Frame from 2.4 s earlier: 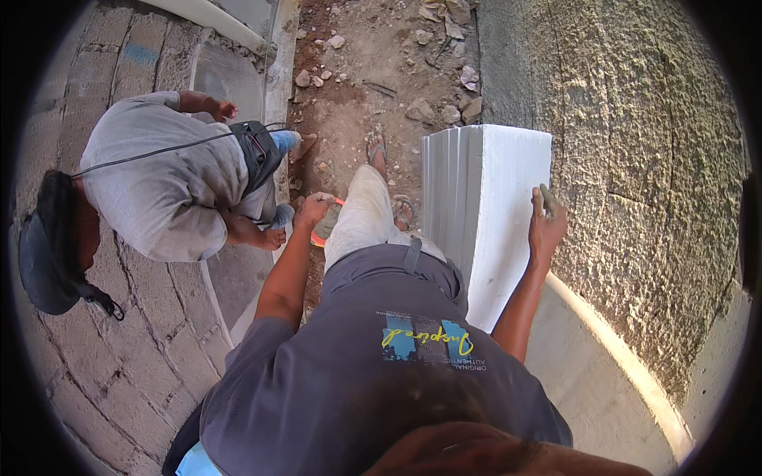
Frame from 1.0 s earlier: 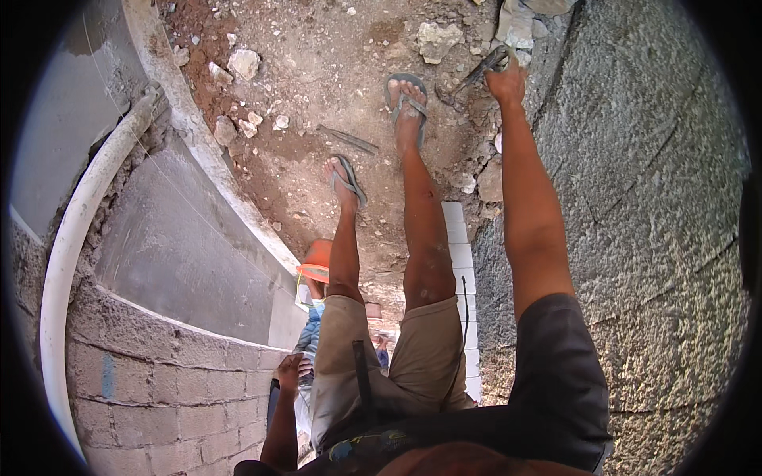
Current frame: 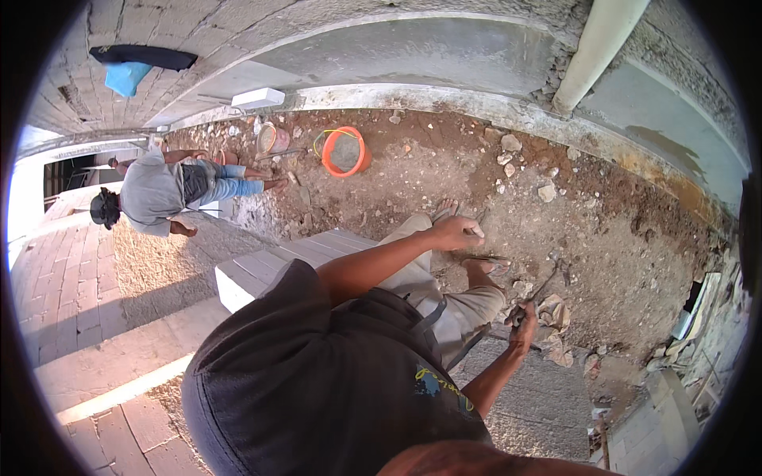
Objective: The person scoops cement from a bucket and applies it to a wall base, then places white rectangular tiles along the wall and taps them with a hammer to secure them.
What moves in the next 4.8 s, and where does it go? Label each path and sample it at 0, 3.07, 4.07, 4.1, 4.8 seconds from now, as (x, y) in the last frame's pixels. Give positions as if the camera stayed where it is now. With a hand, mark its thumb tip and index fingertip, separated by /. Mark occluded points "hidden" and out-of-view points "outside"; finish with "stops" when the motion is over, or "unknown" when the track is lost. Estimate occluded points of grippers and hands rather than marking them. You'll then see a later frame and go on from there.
claw hammer: (538, 292) (230, 157) (215, 119) (215, 120) (268, 127)
left hand: (479, 244)/(475, 233) (105, 192)/(104, 182) (219, 122)/(223, 125) (220, 118)/(225, 122) (239, 111)/(241, 110)
right hand: (525, 300)/(518, 305) (252, 160)/(260, 159) (218, 126)/(220, 131) (219, 127)/(220, 132) (271, 134)/(276, 133)

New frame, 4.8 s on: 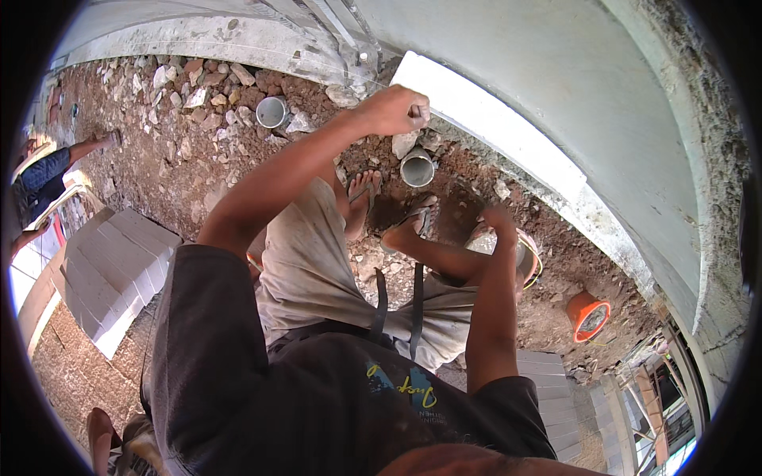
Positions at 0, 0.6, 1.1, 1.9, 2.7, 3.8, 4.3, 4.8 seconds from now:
claw hammer: (479, 203) (474, 196) (469, 196) (469, 196) (469, 196) hidden (458, 193) (469, 168)
white rectangular block: (498, 120) (498, 120) (494, 112) (491, 115) (484, 105) (484, 117) stops
left hand: (418, 123)/(418, 114) (411, 81)/(430, 41) (397, 86)/(426, 43) (402, 83)/(442, 48) (389, 68)/(425, 37) (424, 95)/(441, 59) (415, 91)/(432, 45) (422, 114)/(459, 64)
right hand: (476, 220)/(482, 218) (491, 209)/(498, 202) (587, 181)/(591, 187) (555, 190)/(588, 160) (553, 185)/(582, 153) (457, 179)/(468, 173) (453, 193)/(464, 182) (465, 163)/(463, 161)

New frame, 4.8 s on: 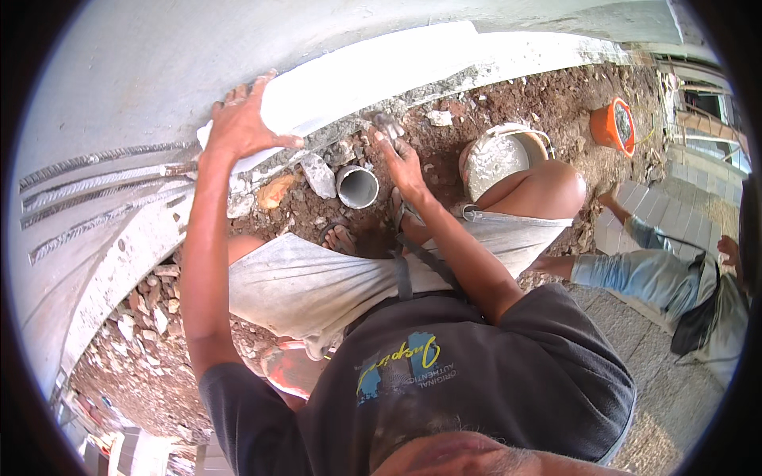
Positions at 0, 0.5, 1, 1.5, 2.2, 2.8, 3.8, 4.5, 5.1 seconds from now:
claw hammer: (392, 136) (364, 138) (357, 163) (341, 117) (305, 134) (305, 129) (345, 114) (346, 148) (360, 146)
left hand: (292, 146)/(268, 75) (295, 129)/(287, 68) (299, 131)/(289, 71) (237, 142)/(232, 103) (242, 143)/(234, 105) (242, 140)/(236, 102) (216, 182)/(199, 155) (229, 168)/(228, 133) (237, 167)/(231, 132)
right hand: (379, 136)/(380, 137) (382, 120)/(375, 124) (377, 127)/(373, 134) (347, 147)/(361, 143) (313, 159)/(330, 151) (318, 154)/(334, 144) (355, 148)/(365, 143) (369, 169)/(380, 165) (375, 151)/(371, 139)

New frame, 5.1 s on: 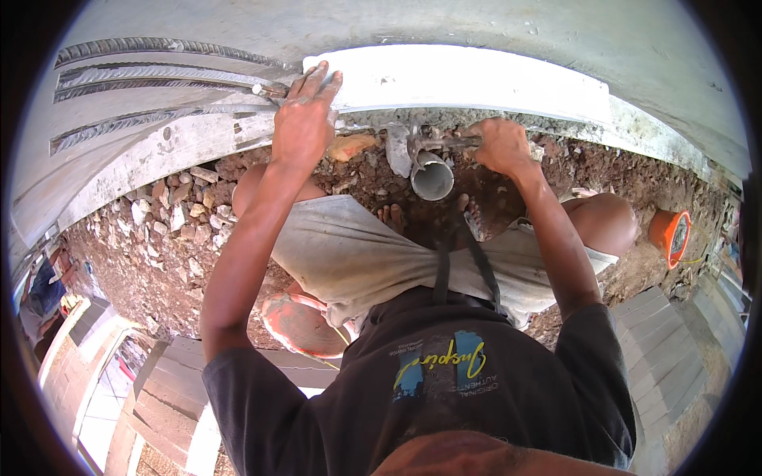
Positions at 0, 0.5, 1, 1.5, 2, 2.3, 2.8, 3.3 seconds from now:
claw hammer: (452, 142) (447, 142) (481, 191) (500, 160) (500, 167) (485, 162) (494, 163) (495, 162)
left hand: (329, 109)/(339, 72) (328, 112)/(337, 73) (370, 109)/(390, 55) (387, 105)/(410, 54) (388, 108)/(408, 54) (382, 107)/(405, 54) (385, 118)/(404, 51) (402, 78)/(404, 49)
right hand: (467, 155)/(469, 142) (468, 158)/(463, 139) (481, 194)/(468, 207) (506, 145)/(496, 150) (504, 153)/(496, 153) (496, 138)/(488, 142) (500, 145)/(489, 143) (501, 144)/(488, 139)

